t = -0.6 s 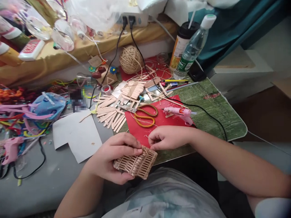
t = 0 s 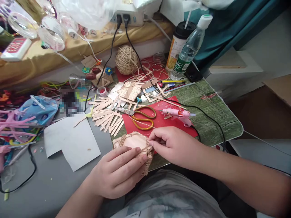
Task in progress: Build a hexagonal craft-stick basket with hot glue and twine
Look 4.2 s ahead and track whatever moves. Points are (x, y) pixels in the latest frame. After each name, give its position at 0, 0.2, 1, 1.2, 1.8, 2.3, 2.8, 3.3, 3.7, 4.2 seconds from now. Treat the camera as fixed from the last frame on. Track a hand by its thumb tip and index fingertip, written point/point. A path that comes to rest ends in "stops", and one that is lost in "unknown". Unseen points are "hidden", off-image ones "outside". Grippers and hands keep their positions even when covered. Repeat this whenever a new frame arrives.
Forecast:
hexagonal craft-stick basket: (134, 150) (133, 147) (130, 143) (127, 140) (128, 140) (131, 139) (132, 139) (132, 142) stops
strand of twine: (148, 144) (150, 142) (147, 142) (149, 137) (158, 129) (159, 128) (160, 130) (159, 132) (159, 131) (162, 131)
left hand: (139, 171)/(143, 173) (140, 167)/(145, 171) (140, 161)/(144, 160) (138, 155)/(141, 154) (140, 157)/(142, 154) (142, 158)/(142, 157) stops
right hand: (152, 143)/(151, 148) (153, 142)/(152, 147) (151, 144)/(147, 146) (152, 142)/(148, 143) (153, 152)/(152, 161) (152, 151)/(147, 158) (154, 156)/(146, 158) (154, 154)/(144, 154) (156, 152)/(146, 152) (153, 162)/(146, 160)

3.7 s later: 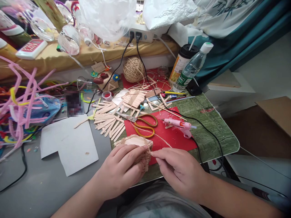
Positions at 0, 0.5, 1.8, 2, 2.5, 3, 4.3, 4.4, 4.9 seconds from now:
hexagonal craft-stick basket: (135, 150) (136, 149) (122, 156) (121, 154) (123, 152) (122, 151) (123, 149) (123, 149) (122, 146)
strand of twine: (162, 140) (165, 141) (143, 132) (141, 130) (141, 133) (140, 132) (137, 138) (138, 137) (137, 144)
left hand: (142, 165)/(143, 164) (143, 165)/(145, 165) (129, 149)/(125, 137) (127, 146)/(125, 135) (126, 139)/(125, 131) (125, 137)/(125, 130) (124, 133)/(127, 129) (124, 132)/(127, 128) (121, 130)/(125, 125)
right hand: (159, 161)/(149, 161) (155, 171)/(148, 169) (135, 156)/(127, 153) (135, 153)/(127, 151) (139, 153)/(128, 148) (141, 153)/(133, 151) (141, 154)/(134, 151) (143, 154)/(136, 151) (145, 152)/(140, 152)

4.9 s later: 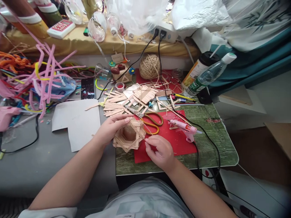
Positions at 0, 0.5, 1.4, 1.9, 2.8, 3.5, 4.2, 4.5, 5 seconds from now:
hexagonal craft-stick basket: (129, 134) (129, 133) (131, 142) (140, 159) (132, 140) (133, 138) (133, 139) (134, 141) (131, 134)
strand of twine: (142, 136) (145, 136) (149, 143) (146, 145) (150, 129) (154, 136) (152, 141) (151, 136) (145, 134)
left hand: (131, 119)/(134, 116) (130, 119)/(133, 115) (122, 128)/(132, 120) (135, 171)/(149, 159) (140, 161)/(144, 159) (141, 158)/(146, 154) (138, 153)/(149, 142) (134, 146)/(142, 131) (132, 139)/(134, 128)
right hand: (148, 144)/(145, 143) (149, 143)/(146, 142) (150, 146)/(149, 146) (148, 146)/(155, 146) (155, 147)/(154, 150) (154, 157)/(154, 164) (150, 160)/(146, 165) (148, 155)/(139, 143) (143, 150)/(134, 140)

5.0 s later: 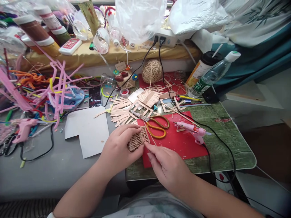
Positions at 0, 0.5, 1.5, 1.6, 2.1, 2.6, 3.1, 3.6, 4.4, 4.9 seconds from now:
hexagonal craft-stick basket: (138, 139) (132, 144) (131, 139) (131, 140) (132, 138) (132, 139) (134, 140) (136, 140) (139, 136) (144, 142)
strand of twine: (152, 139) (146, 133) (150, 134) (150, 135) (150, 134) (149, 137) (148, 141) (147, 139) (149, 142) (154, 147)
left hand: (140, 145)/(141, 134) (138, 133)/(136, 126) (136, 125)/(135, 125) (136, 124)/(135, 125) (137, 124)/(135, 126) (138, 124)/(136, 123) (139, 124)/(136, 123) (139, 125)/(137, 127) (143, 143)/(140, 123) (143, 146)/(139, 125)
right hand: (152, 156)/(142, 145) (147, 146)/(139, 140) (152, 148)/(144, 142) (153, 149)/(146, 144) (153, 149)/(147, 146) (155, 152)/(147, 142) (155, 153)/(148, 141) (155, 154)/(149, 142) (155, 153)/(148, 144) (162, 157)/(157, 149)

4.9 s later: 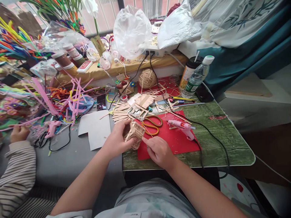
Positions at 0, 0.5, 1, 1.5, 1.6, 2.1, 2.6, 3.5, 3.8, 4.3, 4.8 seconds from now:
hexagonal craft-stick basket: (135, 135) (133, 139) (132, 141) (130, 137) (130, 134) (131, 131) (134, 133) stops
strand of twine: (141, 137) (142, 140) (144, 138) (148, 134) (145, 143) (139, 137) (142, 137) (142, 138) (147, 135) (151, 147) (151, 147)
pink hot glue gun with red label: (182, 127) (182, 127) (182, 127) (182, 127) (182, 127) (182, 127) (182, 127) (182, 127) (182, 127) (182, 127) (188, 126)
left hand: (134, 138)/(131, 121) (133, 138)/(132, 126) (130, 135)/(135, 130) (128, 136)/(128, 124) (130, 138)/(127, 121) (133, 139)/(131, 120) (136, 138)/(135, 121) (139, 137)/(137, 122) stops
right hand: (149, 147)/(141, 138) (149, 147)/(142, 141) (153, 143)/(146, 139) (154, 140)/(153, 132) (153, 141)/(153, 129) (141, 137)/(140, 138) (143, 138)/(141, 139) (145, 143)/(141, 141) (150, 138)/(147, 135) (183, 134)/(194, 125) (179, 128)/(178, 125)

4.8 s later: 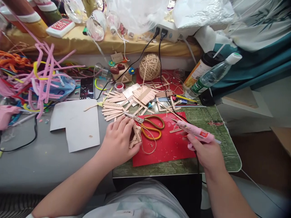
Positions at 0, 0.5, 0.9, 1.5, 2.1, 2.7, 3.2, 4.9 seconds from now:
pink hot glue gun with red label: (195, 133) (165, 139) (162, 138) (163, 138) (164, 140) (165, 141) (162, 138) hidden
right hand: (185, 135)/(183, 130) (158, 144)/(154, 139) (153, 143)/(148, 136) (154, 143)/(149, 138) (157, 146)/(152, 141) (157, 146)/(151, 141) (154, 143)/(151, 139) unknown

